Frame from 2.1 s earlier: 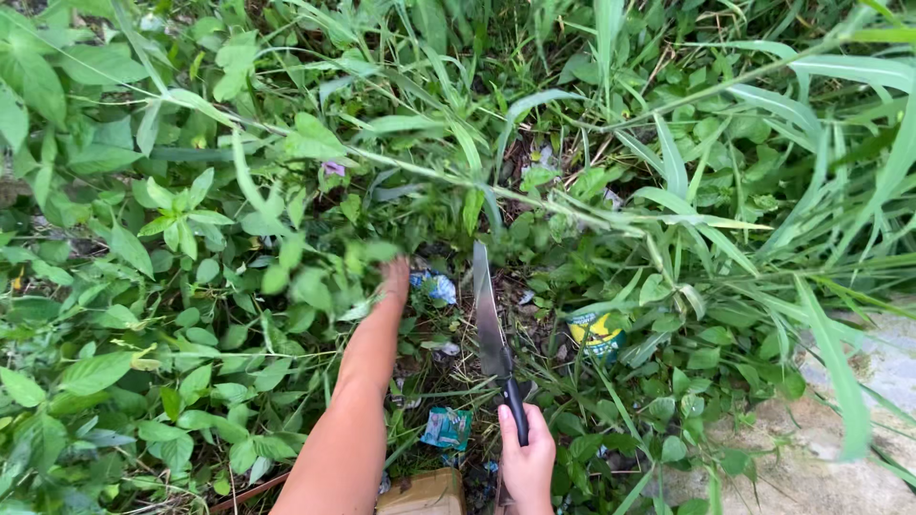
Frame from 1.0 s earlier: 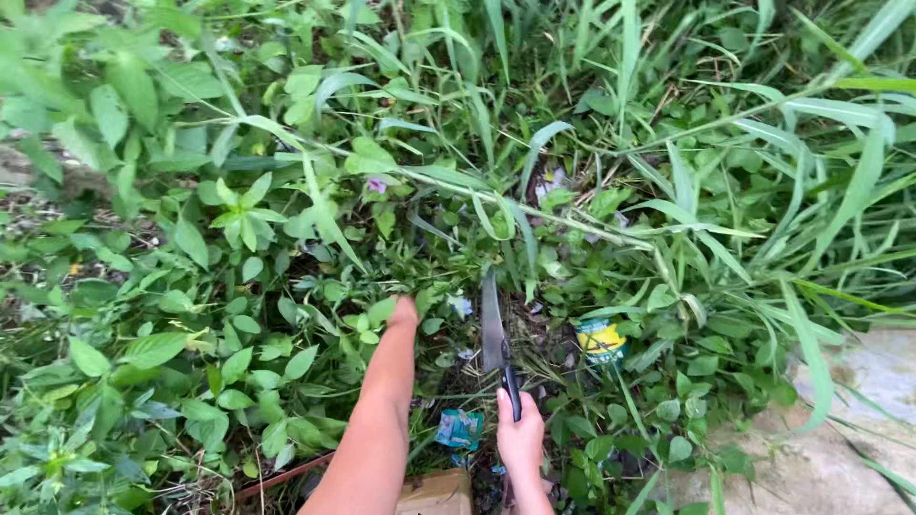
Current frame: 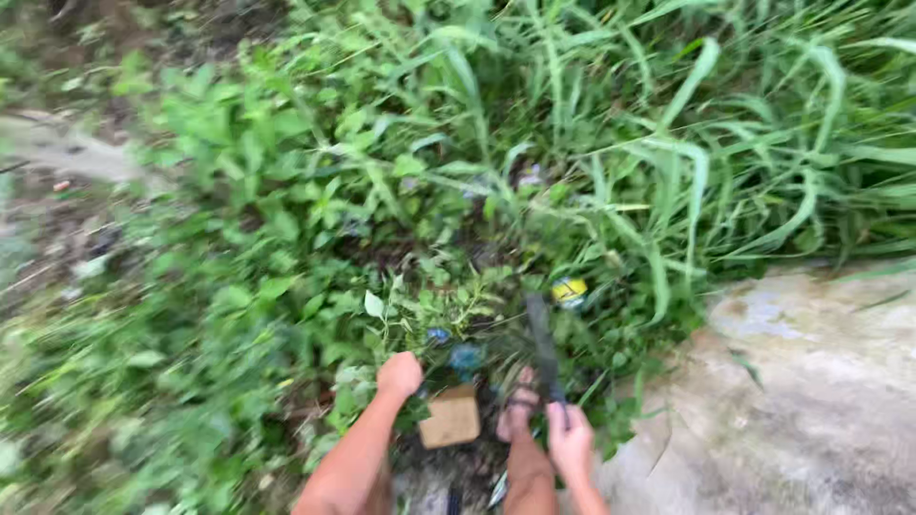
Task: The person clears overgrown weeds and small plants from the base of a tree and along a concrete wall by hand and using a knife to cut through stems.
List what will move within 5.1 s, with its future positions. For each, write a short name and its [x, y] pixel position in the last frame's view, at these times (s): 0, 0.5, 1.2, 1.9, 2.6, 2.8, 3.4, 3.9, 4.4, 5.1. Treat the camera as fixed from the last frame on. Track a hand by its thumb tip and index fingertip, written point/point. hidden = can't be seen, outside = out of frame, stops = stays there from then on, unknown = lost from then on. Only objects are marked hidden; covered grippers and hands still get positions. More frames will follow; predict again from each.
large knife with black handle: [547, 358] [488, 374] [414, 359] [448, 335] [424, 333] [417, 337] [443, 358] [410, 319] hidden hidden
bunch of small-leaved weeds: [429, 303] [204, 335] outside hidden hidden hidden hidden hidden hidden hidden
blue plastic wrapper: [437, 336] [206, 394] outside [29, 447] stops
leafy weed with long pale root: hidden hidden hidden hidden [220, 303] [270, 318] [305, 299] [317, 297] [304, 301] [399, 366]
left hand: [409, 373]/[408, 375] [121, 444]/[124, 439] outside [402, 305]/[394, 291] [234, 323]/[227, 323] [286, 342]/[284, 343] [312, 332]/[312, 341] [327, 341]/[330, 356] [328, 348]/[333, 357] [418, 421]/[412, 419]
right hand: [550, 408]/[552, 411] [494, 394]/[485, 411] [412, 387]/[405, 406] [457, 373]/[452, 376] [439, 367]/[434, 367] [431, 370]/[426, 372] [456, 394]/[448, 397] [410, 360]/[415, 374] [324, 316]/[319, 324] [408, 374]/[402, 382]

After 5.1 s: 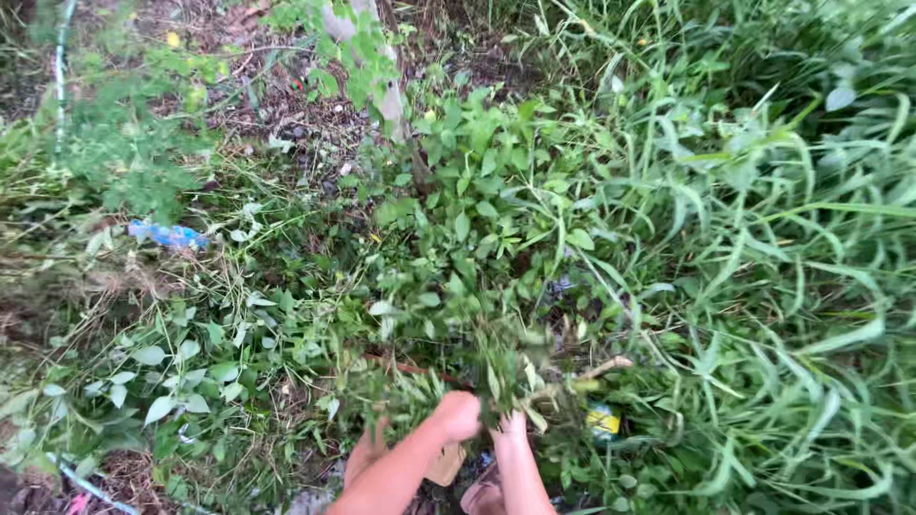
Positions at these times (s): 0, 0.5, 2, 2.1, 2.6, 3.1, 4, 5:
large knife with black handle: hidden hidden outside outside outside [617, 509] [586, 366] [574, 396]
leafy weed with long pale root: [494, 375] outside hidden hidden hidden hidden hidden hidden
left hand: [480, 427]/[474, 422] outside [313, 288]/[314, 271] [325, 302]/[326, 285] [353, 350]/[349, 334] [417, 446]/[418, 431] [516, 347]/[528, 347] [519, 341]/[520, 331]
right hand: [499, 385]/[490, 388] [754, 501]/[734, 492] outside outside outside outside [590, 377]/[598, 374] [570, 403]/[582, 410]

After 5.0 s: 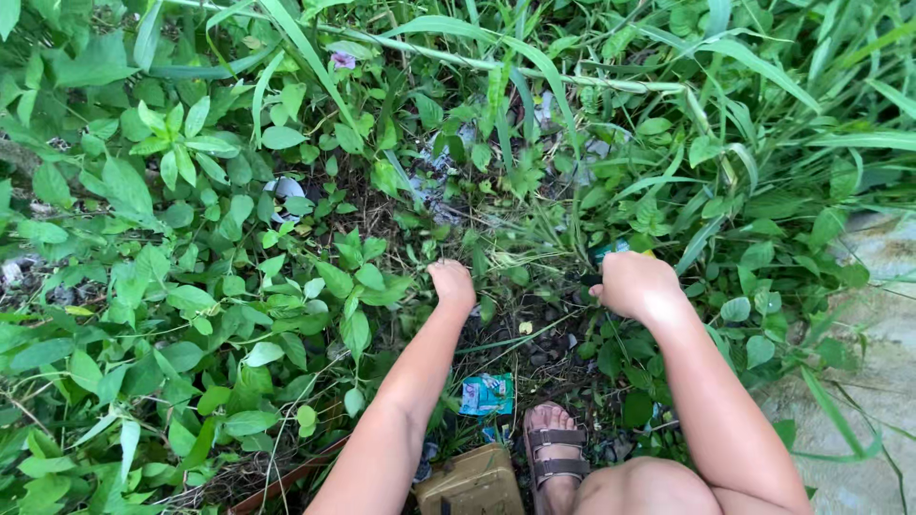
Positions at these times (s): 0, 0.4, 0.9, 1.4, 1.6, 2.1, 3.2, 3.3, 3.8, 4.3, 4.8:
large knife with black handle: [588, 279] [589, 275] [553, 298] [541, 311] [539, 317] [467, 237] [526, 285] [552, 305] [611, 345] [623, 279] [633, 258]
tuft of thin grass and weeds: [508, 250] [511, 242] [499, 260] [491, 281] [487, 282] [437, 229] [506, 243] [507, 243] [538, 298] [531, 230] [549, 219]
left hand: [459, 276]/[449, 262] [452, 265]/[450, 257] [456, 281]/[449, 274] [440, 283]/[439, 282] [445, 294]/[444, 292] [438, 298]/[439, 293] [498, 264]/[475, 221] [494, 255]/[474, 227] [516, 257]/[498, 250] [497, 255]/[493, 260] [518, 257]/[501, 256]
right hand: [593, 295]/[618, 287] [589, 293]/[616, 291] [559, 311]/[581, 313] [556, 336]/[573, 331] [560, 349]/[578, 344] [505, 262]/[508, 260] [541, 324]/[548, 315] [568, 346]/[574, 327] [625, 374]/[629, 352] [652, 311]/[651, 299] [687, 293]/[696, 294]

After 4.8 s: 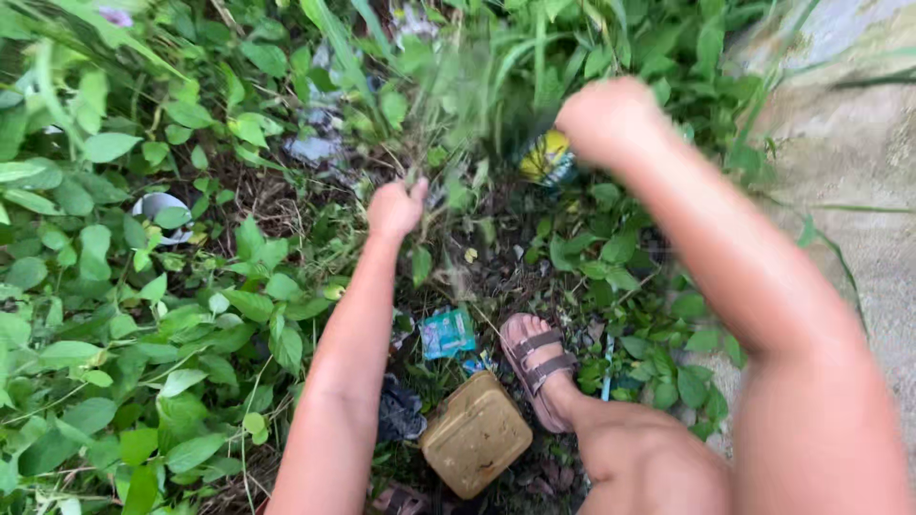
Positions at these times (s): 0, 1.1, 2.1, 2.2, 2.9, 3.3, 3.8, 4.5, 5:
large knife with black handle: [527, 132] hidden [459, 228] [455, 231] [457, 225] [465, 229] [509, 377] [491, 281] [307, 315]
tuft of thin grass and weeds: [444, 129] [292, 282] hidden hidden hidden hidden hidden hidden hidden
clump of leafy stems: hidden hidden [225, 155] [225, 155] [255, 188] [274, 209] [312, 227] [281, 241] outside
left hand: [425, 179]/[411, 186] [286, 302]/[275, 295] [283, 224]/[228, 199] [263, 227]/[217, 209] [288, 218]/[278, 219] [297, 217]/[283, 216] [324, 235]/[299, 242] [307, 254]/[293, 262] outside
right hand: [588, 146]/[599, 145] [425, 260]/[427, 256] [492, 245]/[497, 231] [489, 246]/[491, 231] [489, 242]/[491, 227] [486, 244]/[492, 231] [555, 399]/[577, 411] [517, 330]/[534, 341] [344, 333]/[387, 318]

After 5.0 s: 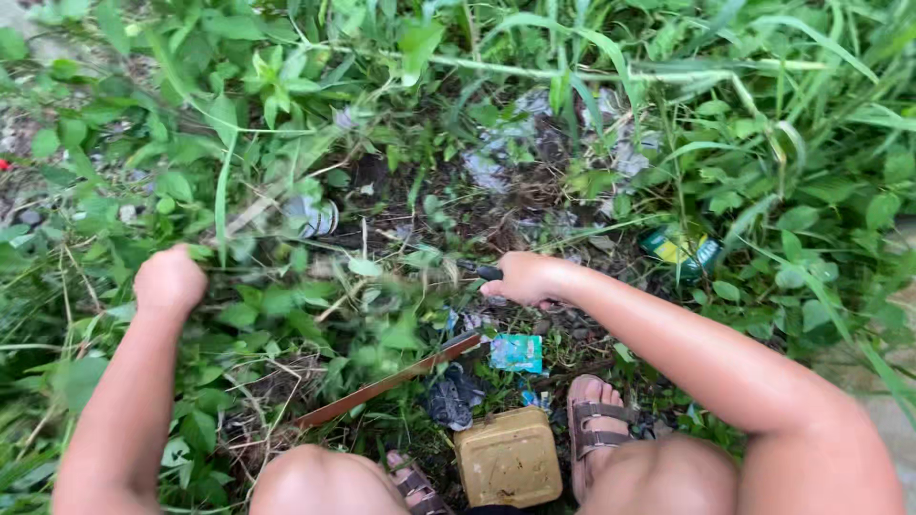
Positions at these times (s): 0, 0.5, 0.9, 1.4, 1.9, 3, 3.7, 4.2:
large knife with black handle: [465, 266] [581, 254] [582, 263] [583, 273] [584, 282] [559, 300] [570, 281] [455, 256]
long leafy vine: hidden [498, 226] [492, 226] [487, 255] [490, 248] [486, 245] [468, 249] [309, 220]
left hand: [210, 263]/[206, 267] [493, 266]/[473, 249] [474, 270]/[472, 262] [490, 284]/[479, 279] [478, 302]/[475, 298] [489, 304]/[480, 303] [461, 313]/[455, 311] [246, 290]/[243, 279]
right hand: [484, 292]/[518, 299] [613, 271]/[617, 267] [621, 310]/[632, 301] [600, 313]/[613, 302] [610, 300]/[626, 296] [572, 325]/[567, 309] [574, 307]/[569, 294] [486, 286]/[474, 274]

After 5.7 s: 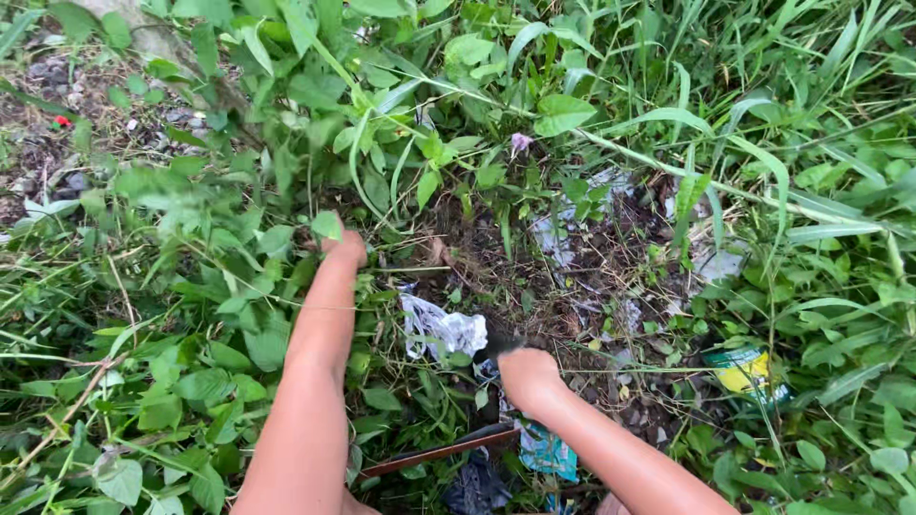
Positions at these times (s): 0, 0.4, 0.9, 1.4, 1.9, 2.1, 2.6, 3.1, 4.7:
large knife with black handle: [498, 343] [505, 360] [494, 313] [501, 330] [508, 345] [510, 351] [514, 396] [729, 504] hidden
broad-leaved weed with root clump: [336, 207] [335, 205] [328, 201] [330, 226] [332, 240] [361, 230] [403, 300] [123, 419] hidden
left hand: [362, 252]/[351, 230] [369, 238]/[365, 228] [364, 244]/[356, 239] [367, 253]/[359, 253] [370, 264]/[367, 265] [378, 259]/[378, 260] [419, 334]/[420, 334] [117, 510]/[131, 511] unknown
right hand: [515, 375]/[514, 376] [534, 390]/[517, 376] [510, 347]/[510, 349] [489, 360]/[493, 354] [494, 371]/[497, 373] [499, 368]/[502, 370] [528, 413]/[529, 392] outside unknown

